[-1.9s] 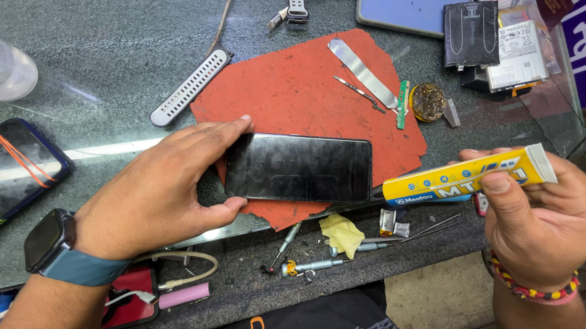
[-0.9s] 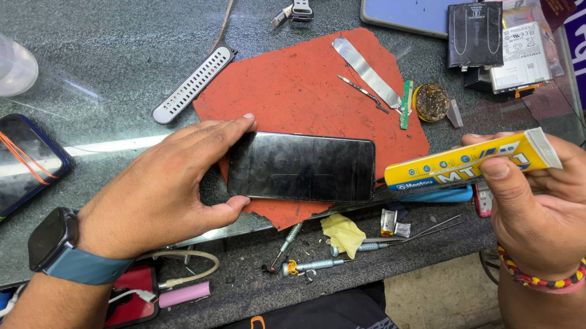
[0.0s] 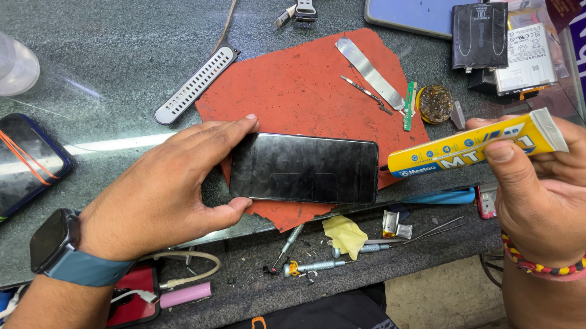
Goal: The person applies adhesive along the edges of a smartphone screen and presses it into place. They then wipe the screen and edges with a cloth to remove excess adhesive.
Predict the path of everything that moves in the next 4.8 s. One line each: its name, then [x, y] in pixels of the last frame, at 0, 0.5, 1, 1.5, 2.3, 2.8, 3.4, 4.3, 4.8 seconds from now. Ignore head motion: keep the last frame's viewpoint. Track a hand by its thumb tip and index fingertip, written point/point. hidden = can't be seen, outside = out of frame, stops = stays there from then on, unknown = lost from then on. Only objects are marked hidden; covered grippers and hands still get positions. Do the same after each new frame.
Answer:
black smartphone: [304, 169] [304, 169] [303, 168] [302, 169] [283, 163] [279, 163] [285, 164] [294, 164] [296, 165]
yellow glue tube: [472, 147] [472, 137] [469, 124] [475, 111] [315, 182] [309, 183] [321, 184] [361, 191] [381, 198]
left hand: [247, 206]/[252, 117] [246, 206]/[251, 116] [245, 207]/[250, 117] [245, 208]/[250, 116] [239, 186]/[259, 99] [243, 188]/[259, 101] [237, 186]/[258, 99] [239, 188]/[258, 99] [241, 191]/[262, 104]
right hand: [499, 143]/[508, 131] [498, 128]/[506, 117] [496, 118]/[505, 100] [507, 115]/[508, 102] [342, 182]/[366, 149] [337, 180]/[357, 148] [348, 182]/[366, 143] [387, 189]/[407, 161] [406, 195]/[426, 171]

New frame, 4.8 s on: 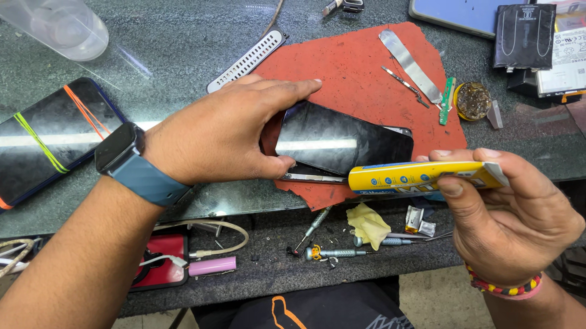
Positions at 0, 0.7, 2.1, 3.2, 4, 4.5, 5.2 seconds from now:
yellow glue tube: [424, 178] [444, 181] [465, 188] [482, 195] [499, 195] [535, 171] [502, 63]
left hand: [286, 163]/[317, 81] [287, 172]/[314, 86] [287, 170]/[305, 79] [287, 169]/[306, 78] [286, 169]/[304, 78] [298, 183]/[315, 87] [288, 163]/[260, 117]
right hand: [449, 177]/[474, 153] [474, 184]/[504, 159] [495, 194]/[532, 175] [514, 205]/[550, 192] [530, 200]/[566, 191] outside/[575, 169] [554, 63]/[544, 59]

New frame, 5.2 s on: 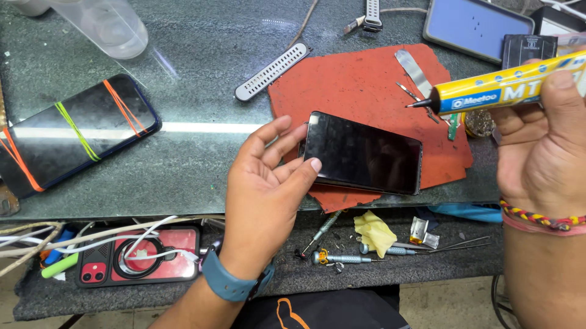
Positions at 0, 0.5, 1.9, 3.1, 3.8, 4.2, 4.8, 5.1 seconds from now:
black smartphone: [363, 154] [360, 163] [362, 160] [351, 161] stops
yellow glue tube: [511, 88] [452, 70] [376, 86] [380, 88] [392, 92] [400, 93] [418, 95] [427, 100]
left hand: [312, 164]/[287, 121] [313, 188]/[302, 157] [314, 183]/[302, 149] [292, 175]/[292, 137] [291, 172]/[292, 135] stops
right hand: [559, 91]/[549, 87] [493, 57]/[508, 40] [398, 82]/[421, 39] [403, 91]/[418, 47] [415, 98]/[433, 55] [422, 101]/[441, 59] [440, 104]/[462, 59] [448, 110]/[473, 64]

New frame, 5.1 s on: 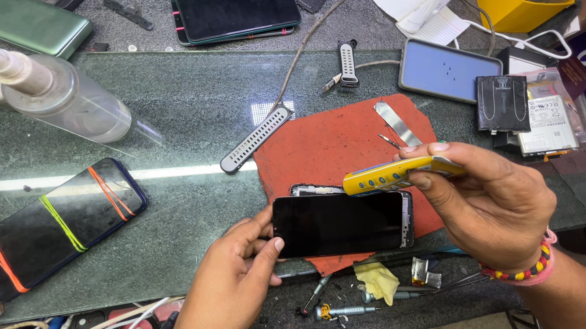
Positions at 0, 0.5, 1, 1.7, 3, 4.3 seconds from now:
yellow glue tube: [400, 174] [422, 175] [445, 177] [480, 182] [490, 182] [494, 175]
left hand: [282, 242]/[276, 200] [280, 239]/[272, 204] [278, 238]/[272, 201] [277, 239]/[269, 200] [274, 236]/[267, 198] [278, 227]/[273, 186]
right hand: [422, 181]/[438, 143] [442, 180]/[460, 143] [468, 180]/[484, 148] [500, 185]/[524, 151] [511, 185]/[533, 153] [519, 156]/[516, 135]

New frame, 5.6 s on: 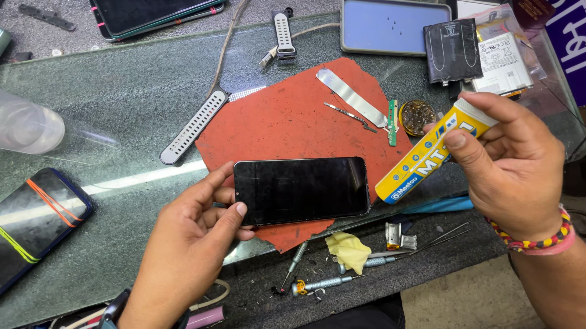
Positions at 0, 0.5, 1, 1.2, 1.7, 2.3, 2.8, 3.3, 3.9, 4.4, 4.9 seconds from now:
yellow glue tube: [432, 154] [429, 154] [429, 151] [432, 144] [453, 100] stops
right hand: [452, 138]/[464, 99] [449, 137]/[463, 99] [448, 135]/[464, 98] [448, 131]/[467, 92] [479, 73]/[489, 51] [420, 165]/[394, 150] [391, 197]/[361, 188] [365, 220]/[347, 171] [356, 229]/[339, 159] [360, 224]/[349, 171] [360, 198]/[352, 175]

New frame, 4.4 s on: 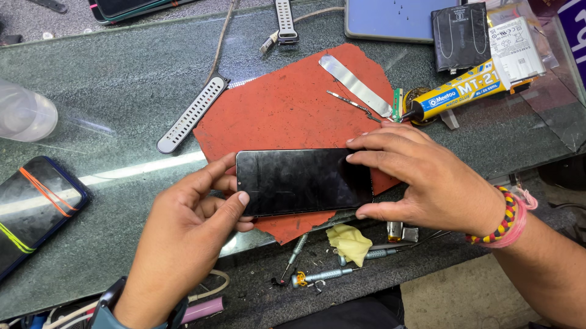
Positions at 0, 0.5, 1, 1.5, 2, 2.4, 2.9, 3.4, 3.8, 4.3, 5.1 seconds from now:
black smartphone: [304, 182] [302, 181] [303, 181] [304, 182] [314, 184] [321, 195] [315, 206] [317, 210] [321, 242] [327, 267] [327, 252]
left hand: [241, 197]/[236, 161] [244, 197]/[237, 163] [246, 197]/[239, 162] [247, 196]/[236, 161] [251, 198]/[238, 155] [257, 211]/[249, 176] [261, 227]/[258, 201] [268, 225]/[269, 207] [309, 267]/[296, 232] [311, 269]/[307, 243] [324, 266]/[326, 248]
right hand: [362, 215]/[352, 161] [363, 188]/[355, 165] [362, 188]/[354, 163] [359, 189]/[349, 145] [366, 197]/[348, 152] [352, 203]/[352, 186] [351, 214]/[350, 196] [354, 218]/[351, 199] [366, 242]/[352, 225] [364, 267]/[351, 252] [361, 270]/[346, 251]

